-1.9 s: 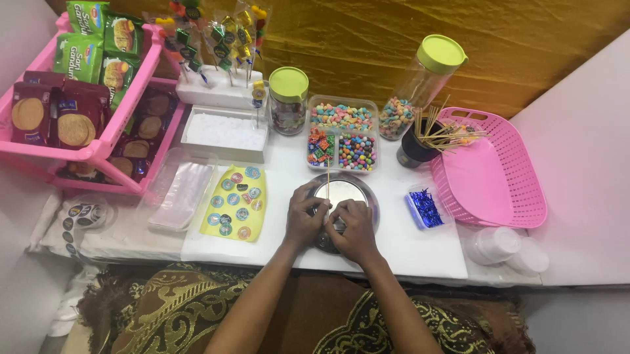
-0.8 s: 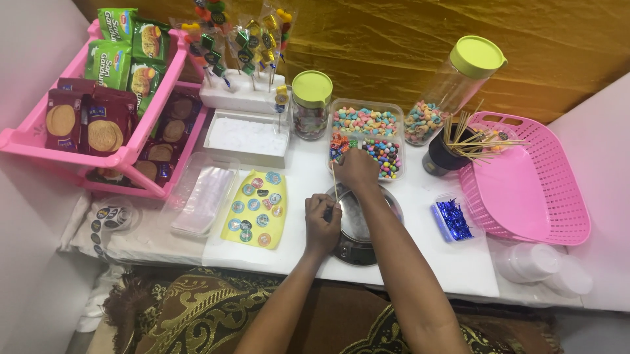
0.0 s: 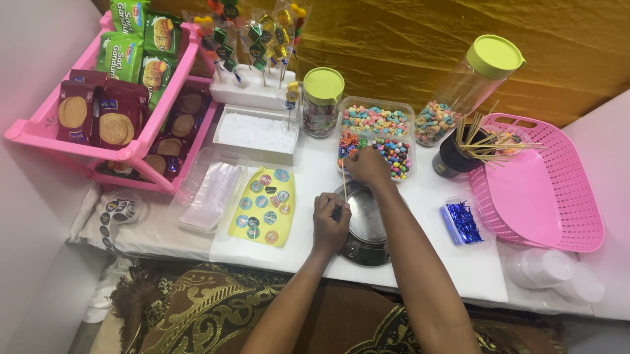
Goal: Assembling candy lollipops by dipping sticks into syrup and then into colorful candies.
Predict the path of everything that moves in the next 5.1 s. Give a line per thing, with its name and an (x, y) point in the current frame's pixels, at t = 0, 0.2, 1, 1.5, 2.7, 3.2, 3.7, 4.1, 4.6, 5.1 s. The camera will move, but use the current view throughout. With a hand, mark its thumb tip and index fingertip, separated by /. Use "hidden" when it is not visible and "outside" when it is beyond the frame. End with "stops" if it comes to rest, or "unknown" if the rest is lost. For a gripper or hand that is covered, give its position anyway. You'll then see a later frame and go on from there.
wooden skewer: (345, 198) (346, 197) (346, 199) (346, 198) (346, 198) (346, 199) (346, 200) (348, 201) (360, 212) (367, 216)
orange wrapped candy: hidden hidden (362, 154) (357, 149) hidden hidden hidden hidden (388, 185) (388, 180)
left hand: (348, 202)/(346, 214) (347, 203)/(346, 214) (347, 203)/(345, 214) (348, 204)/(345, 215) (348, 204)/(345, 215) (348, 204)/(346, 214) (349, 204)/(346, 214) (350, 204)/(347, 215) (361, 216)/(355, 222) (365, 228)/(358, 230)
right hand: (349, 163)/(349, 168) (346, 162)/(348, 163) (356, 159)/(358, 156) (353, 152)/(352, 149) (361, 148)/(353, 141) (361, 152)/(350, 145) (361, 151)/(351, 144) (384, 162)/(369, 151) (378, 181)/(377, 177) (392, 180)/(388, 171)

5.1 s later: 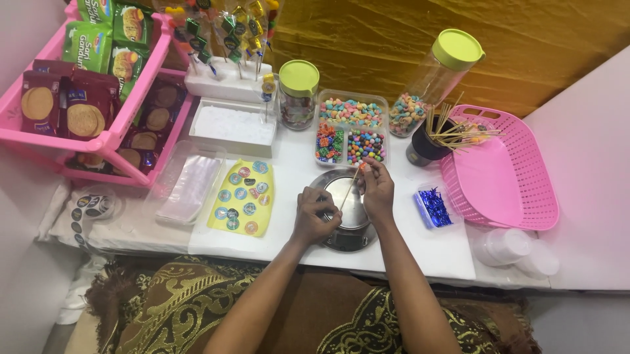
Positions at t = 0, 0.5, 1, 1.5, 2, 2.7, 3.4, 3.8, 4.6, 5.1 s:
orange wrapped candy: (363, 167) (364, 165) (361, 167) (356, 168) (352, 170) (346, 173) stops
left hand: (342, 214)/(336, 217) (344, 214)/(337, 217) (343, 214)/(338, 217) (344, 212)/(338, 215) (345, 191)/(341, 196) (347, 185)/(345, 189) (349, 186)/(344, 187) stops
right hand: (367, 167)/(363, 159) (370, 165)/(364, 158) (367, 165)/(360, 157) (361, 167)/(354, 160) (356, 168)/(352, 163) (351, 171)/(349, 167) stops

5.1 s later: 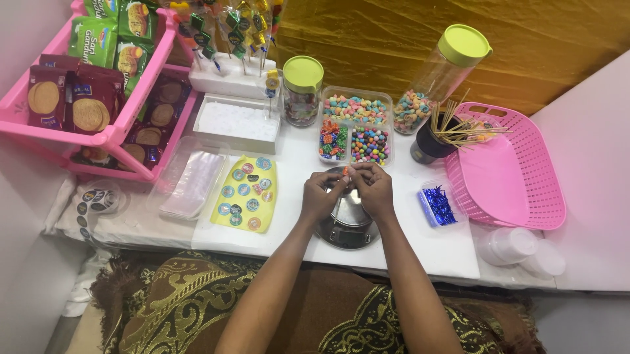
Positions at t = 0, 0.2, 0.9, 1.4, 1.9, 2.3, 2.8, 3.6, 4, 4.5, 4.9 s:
left hand: (349, 181)/(344, 180) (349, 185)/(346, 186) (345, 176)/(342, 179) (342, 177)/(340, 178) (336, 173)/(335, 175) stops
right hand: (350, 170)/(353, 166) (350, 170)/(352, 167) (345, 171)/(348, 168) (349, 172)/(347, 171) (334, 191)/(340, 179) (333, 189)/(340, 179) (333, 190)/(340, 178) (352, 163)/(350, 158) (341, 146)/(342, 140) (329, 141)/(329, 134) (338, 142)/(342, 134)

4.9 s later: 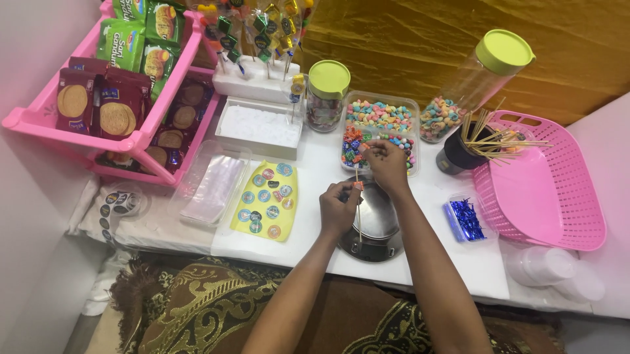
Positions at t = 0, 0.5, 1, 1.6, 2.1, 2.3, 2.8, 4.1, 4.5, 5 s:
wooden skewer: (358, 203) (364, 214) (363, 216) (362, 216) (362, 214) (360, 214) (359, 212) (356, 210) stops
orange wrapped candy: (358, 185) (367, 196) (370, 201) (369, 198) (368, 196) (366, 195) (365, 193) (363, 191) stops
orange wrapped candy: (364, 148) (379, 171) (378, 171) (375, 173) (372, 175) (370, 176) (367, 178) (365, 183) stops
left hand: (359, 185)/(359, 193) (371, 197)/(365, 200) (374, 203)/(366, 203) (373, 201)/(366, 201) (372, 198)/(366, 199) (371, 197)/(365, 199) (369, 194)/(365, 196) (366, 192)/(363, 195) stops
right hand: (363, 151)/(367, 143) (385, 172)/(380, 167) (382, 171)/(380, 164) (378, 173)/(376, 165) (375, 175)/(373, 167) (373, 176)/(371, 168) (369, 179)/(370, 171) (366, 184)/(364, 175) stops

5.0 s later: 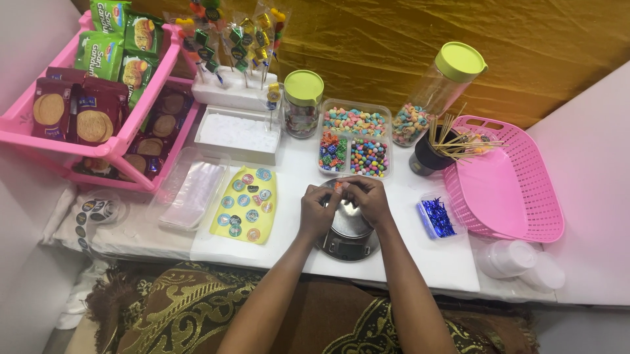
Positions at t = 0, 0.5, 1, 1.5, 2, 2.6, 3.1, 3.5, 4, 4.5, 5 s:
right hand: (344, 184)/(340, 180) (354, 174)/(349, 169) (335, 151)/(336, 146) (335, 156)/(338, 149) (336, 147)/(339, 141) (347, 152)/(347, 147) (344, 147)/(347, 146) (332, 152)/(333, 150) (350, 137)/(349, 143) (348, 150)/(348, 143) (344, 152)/(342, 146)

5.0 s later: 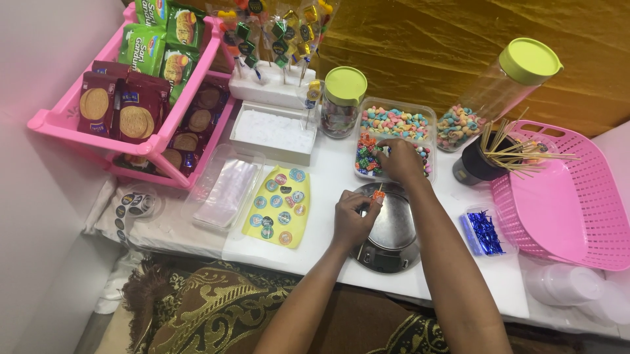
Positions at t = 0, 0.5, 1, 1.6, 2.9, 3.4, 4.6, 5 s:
blue wrapped candy: hidden (390, 150) (396, 180) (394, 178) (385, 183) (385, 184) (379, 188) (378, 187)
right hand: (381, 155)/(379, 148) (402, 149)/(384, 147) (393, 181)/(393, 172) (397, 180)/(398, 172) (391, 180)/(390, 178) (390, 181)/(387, 178) (384, 186)/(382, 183) (382, 186)/(379, 183)

